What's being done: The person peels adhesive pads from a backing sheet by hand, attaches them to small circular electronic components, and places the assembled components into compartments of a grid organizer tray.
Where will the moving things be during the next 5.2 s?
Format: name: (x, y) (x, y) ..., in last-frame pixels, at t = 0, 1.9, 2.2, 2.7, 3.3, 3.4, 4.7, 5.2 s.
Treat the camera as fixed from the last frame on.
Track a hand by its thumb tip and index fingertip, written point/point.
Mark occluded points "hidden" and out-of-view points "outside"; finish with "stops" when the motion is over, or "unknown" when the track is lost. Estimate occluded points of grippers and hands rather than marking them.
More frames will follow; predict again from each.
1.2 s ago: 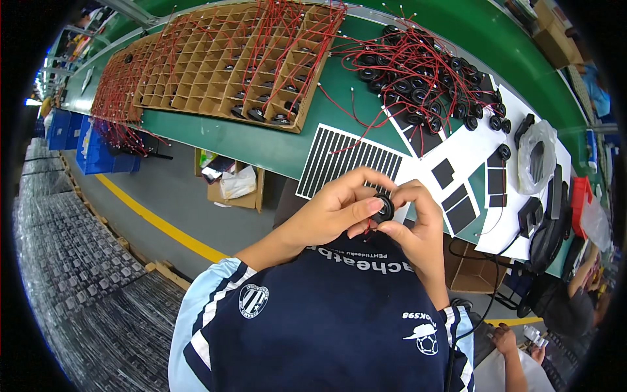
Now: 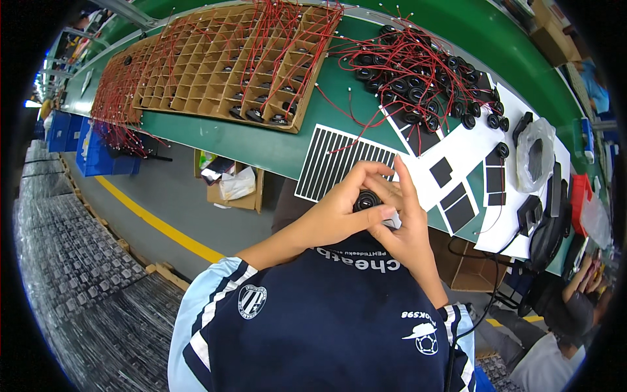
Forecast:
round black speaker with red wire: (367, 203) (377, 196) (373, 196) (373, 195) (381, 207) (380, 207) (222, 74) (214, 71)
left hand: (388, 208)/(391, 169) (379, 179)/(385, 188) (372, 177)/(383, 183) (366, 173)/(378, 180) (375, 196)/(380, 189) (374, 196)/(379, 190) (232, 67)/(221, 65) (227, 62)/(220, 59)
right hand: (362, 220)/(396, 157) (452, 177)/(456, 178) (454, 175)/(460, 176) (455, 173)/(459, 176) (393, 212)/(392, 211) (392, 211)/(391, 211) (450, 200)/(445, 196) (455, 197)/(450, 195)

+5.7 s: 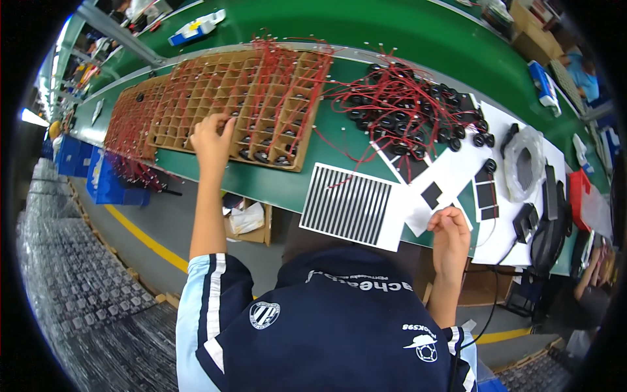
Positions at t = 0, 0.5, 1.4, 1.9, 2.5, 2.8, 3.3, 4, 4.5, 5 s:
round black speaker with red wire: (490, 166) (490, 166) (490, 166) (490, 166) (489, 166) (462, 167) (384, 173) (346, 181) (348, 197) (354, 213)
black adhesive foam strip: hidden hidden hidden hidden hidden hidden (375, 208) (448, 226) (437, 200) hidden
left hand: (232, 120)/(226, 118) (231, 120)/(223, 123) (481, 162)/(479, 135) (480, 159)/(474, 139) (481, 170)/(475, 146) (482, 171)/(479, 150) (370, 165)/(374, 151) (338, 185)/(342, 162) (325, 194)/(343, 177) (335, 204)/(349, 197)
right hand: (446, 217)/(442, 214) (444, 217)/(442, 214) (379, 202)/(383, 187) (378, 197)/(382, 184) (374, 200)/(380, 184) (375, 199)/(386, 175) (378, 200)/(388, 193) (467, 209)/(479, 205) (437, 212)/(440, 190) (414, 213)/(408, 204)

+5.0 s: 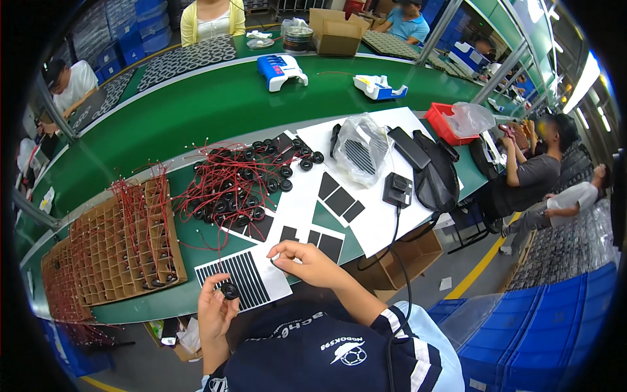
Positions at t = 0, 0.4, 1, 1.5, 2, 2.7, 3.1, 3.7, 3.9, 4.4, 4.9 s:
round black speaker with red wire: (229, 290) (226, 289) (227, 283) (234, 293) (245, 289) (249, 289) stops
black adhesive foam strip: hidden hidden hidden (284, 279) (251, 284) (256, 285) (256, 290) stops
left hand: (219, 291)/(228, 279) (223, 294)/(224, 279) (220, 288)/(220, 275) (232, 298)/(227, 283) (242, 288)/(245, 279) (249, 291)/(245, 279) (245, 287)/(241, 283) (256, 294)/(249, 286) (251, 291)/(246, 285) (237, 284)/(243, 289) (245, 287)/(249, 287)
right hand: (276, 262)/(270, 257) (281, 264)/(280, 264) (277, 266)/(275, 266) (264, 285)/(262, 282) (264, 287)/(262, 284) (262, 285)/(267, 279) (264, 295)/(270, 294) stops

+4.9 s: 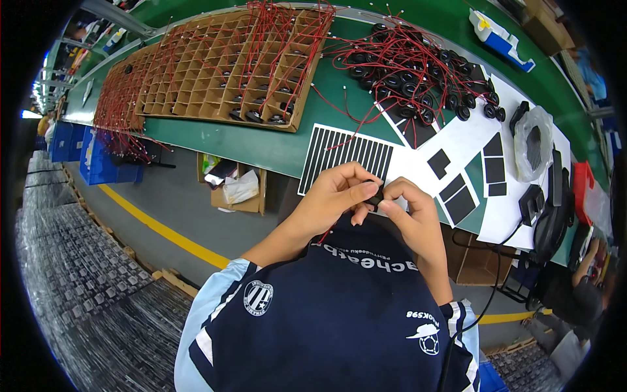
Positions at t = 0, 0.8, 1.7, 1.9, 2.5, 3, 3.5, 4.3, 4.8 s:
left hand: (373, 184)/(373, 186) (377, 188)/(369, 185) (381, 191)/(381, 194) (380, 192)/(387, 193) (367, 173)/(361, 171) (362, 177)/(372, 186) (362, 175)/(362, 166) (373, 176)/(379, 161) (369, 175)/(384, 176)
right hand: (381, 203)/(386, 206) (380, 199)/(386, 205) (377, 206)/(393, 205) (380, 206)/(397, 204) (384, 203)/(391, 204) (382, 207)/(393, 201) (368, 213)/(377, 175) (361, 215)/(393, 162) (373, 208)/(398, 159)

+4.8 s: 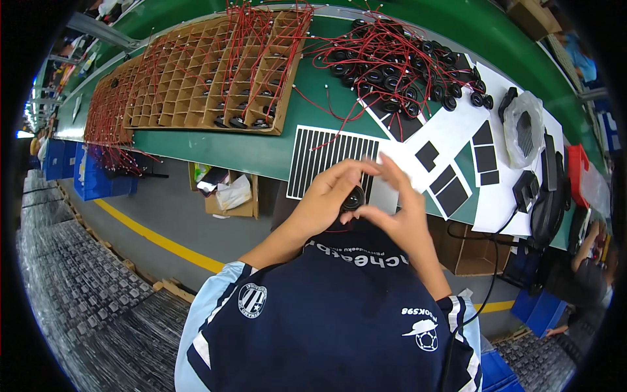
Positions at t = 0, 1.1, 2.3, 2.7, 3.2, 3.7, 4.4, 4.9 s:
round black speaker with red wire: (353, 198) (345, 194) (361, 194) (359, 197) (326, 172) (310, 161) (183, 124) (189, 112)
left hand: (357, 173)/(372, 173) (352, 178)/(352, 188) (358, 168)/(363, 187) (358, 172)/(355, 190) (320, 157)/(335, 164) (323, 172)/(321, 157) (193, 113)/(184, 113) (198, 104)/(186, 108)
right hand: (364, 206)/(386, 154) (436, 169)/(440, 168) (372, 193)/(371, 197) (368, 194)/(369, 192) (375, 182)/(370, 175) (404, 170)/(400, 168) (434, 178)/(430, 177) (430, 178)/(426, 176)

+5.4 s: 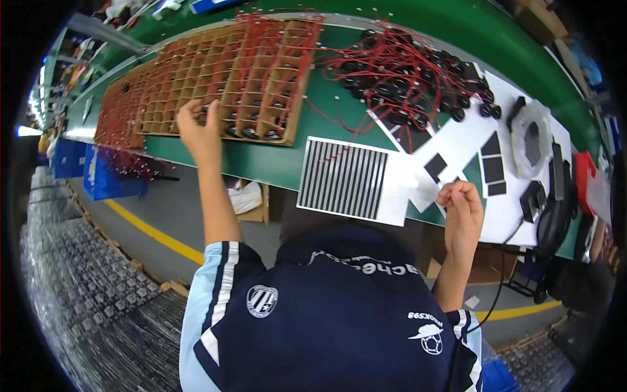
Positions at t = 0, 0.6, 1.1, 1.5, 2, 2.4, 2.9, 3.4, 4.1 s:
round black speaker with red wire: hidden hidden hidden hidden (388, 86) (390, 92) (346, 54) (337, 138) (235, 112)
black adhesive foam strip: (382, 186) (382, 186) (382, 186) hidden hidden hidden (380, 183) (420, 196) (474, 214)
left hand: (215, 101)/(201, 103) (213, 108)/(201, 111) (339, 96)/(334, 81) (395, 103)/(401, 82) (391, 95)/(383, 79) (396, 102)/(391, 83) (355, 64)/(343, 48) (346, 143)/(337, 124) (219, 132)/(223, 90)
right hand: (455, 190)/(451, 189) (439, 193)/(440, 187) (381, 178)/(389, 156) (370, 174)/(379, 154) (372, 168)/(385, 156) (373, 167)/(386, 151) (373, 166)/(385, 163) (445, 163)/(433, 162) (486, 192)/(498, 173)

